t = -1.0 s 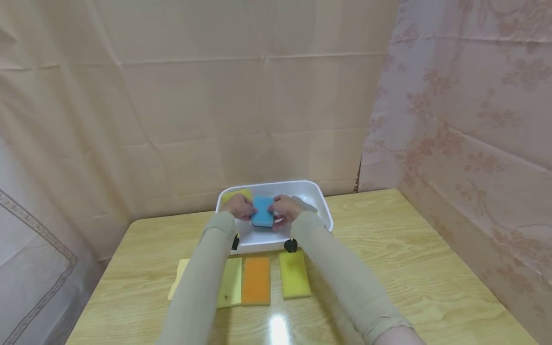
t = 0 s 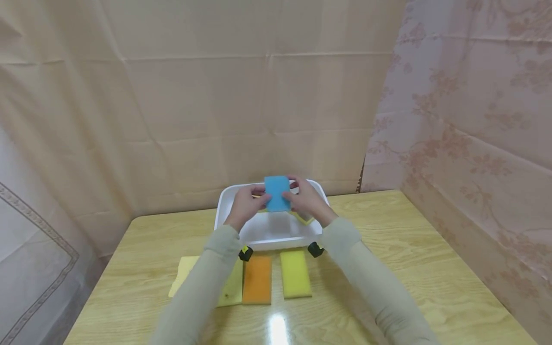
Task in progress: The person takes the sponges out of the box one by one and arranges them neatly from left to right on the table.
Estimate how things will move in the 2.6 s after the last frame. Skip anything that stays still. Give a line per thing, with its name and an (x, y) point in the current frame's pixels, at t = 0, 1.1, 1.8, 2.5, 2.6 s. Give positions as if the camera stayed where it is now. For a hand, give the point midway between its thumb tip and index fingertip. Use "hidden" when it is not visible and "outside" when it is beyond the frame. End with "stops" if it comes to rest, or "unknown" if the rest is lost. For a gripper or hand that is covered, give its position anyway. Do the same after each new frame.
blue sponge: (277, 194) (293, 206) (301, 217) (304, 222) (304, 222)
left hand: (270, 192) (285, 206) (292, 217) (294, 222) (295, 223)
right hand: (285, 185) (300, 195) (307, 207) (311, 212) (311, 213)

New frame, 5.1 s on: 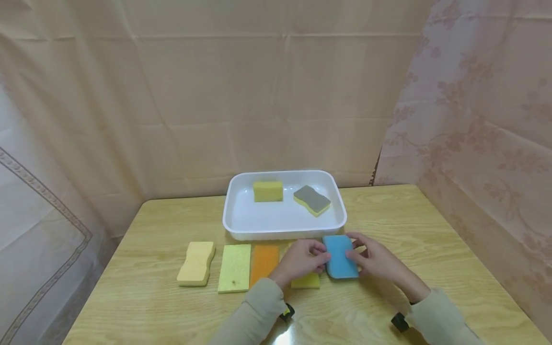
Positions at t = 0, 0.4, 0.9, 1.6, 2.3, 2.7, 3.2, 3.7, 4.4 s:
left hand: (331, 255) (332, 268) (329, 271) (332, 272) (331, 260) (317, 241) (303, 225) (282, 211) (262, 206)
right hand: (346, 244) (347, 252) (346, 254) (345, 254) (345, 250) (335, 238) (323, 222) (314, 213) (305, 198)

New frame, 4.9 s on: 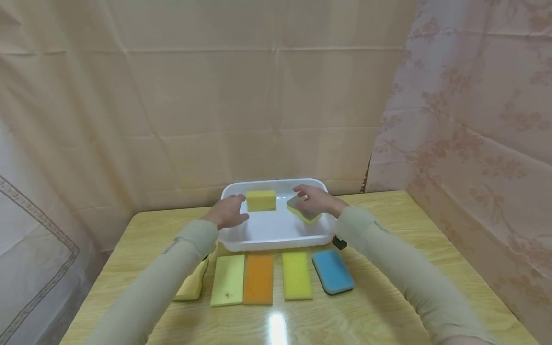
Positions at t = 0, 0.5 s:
right hand: (295, 198) (282, 195)

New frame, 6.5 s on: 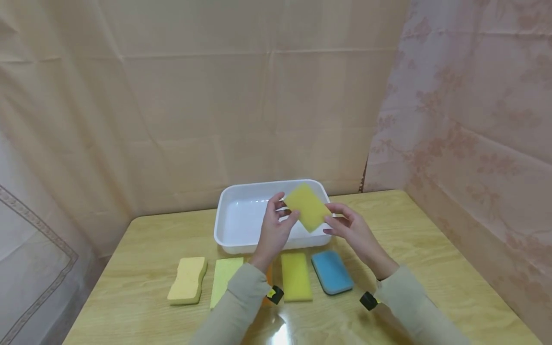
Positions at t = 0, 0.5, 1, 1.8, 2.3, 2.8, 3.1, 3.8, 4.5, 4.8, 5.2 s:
thick yellow rectangular sponge: (308, 207) (318, 218) (327, 229) (342, 240) (352, 246) (359, 250) (362, 251) (364, 255) (363, 262) stops
left hand: (293, 202) (303, 211) (311, 224) (329, 237) (341, 245) (351, 250) (355, 252) (362, 259) (365, 264) stops
right hand: (326, 213) (336, 222) (343, 233) (354, 239) (364, 243) (372, 242) (373, 244) (373, 253) (373, 258) stops

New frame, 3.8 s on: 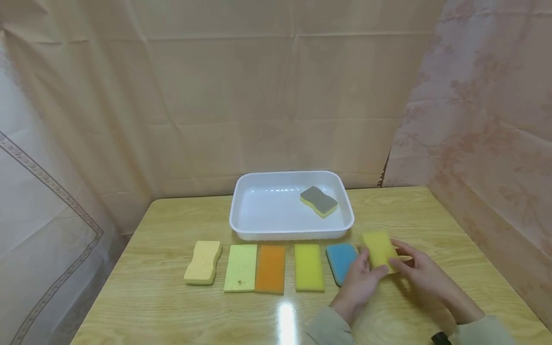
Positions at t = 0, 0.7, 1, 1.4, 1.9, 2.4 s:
thick yellow rectangular sponge: (380, 252) (379, 259) stops
left hand: (378, 256) (381, 261) (382, 262) (382, 263) (376, 258) (354, 230)
right hand: (390, 250) (389, 255) (387, 256) (387, 257) (387, 252) (373, 224)

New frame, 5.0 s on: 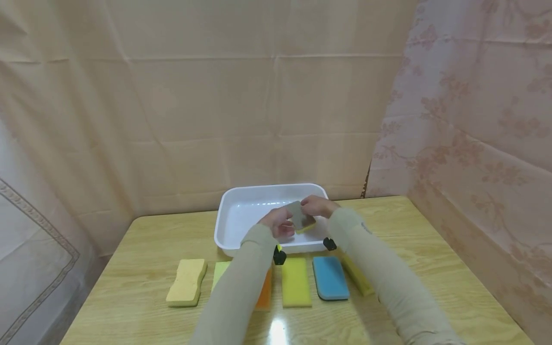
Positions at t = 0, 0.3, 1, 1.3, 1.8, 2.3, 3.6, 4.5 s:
gray-topped yellow sponge: (300, 216) (299, 218) (294, 229) stops
left hand: (296, 213) (295, 215) (287, 232) (284, 233) (286, 226) (287, 226) (289, 222) (287, 220)
right hand: (304, 212) (303, 215) (299, 226) (297, 226) (295, 224) (296, 222) (298, 217) (299, 215)

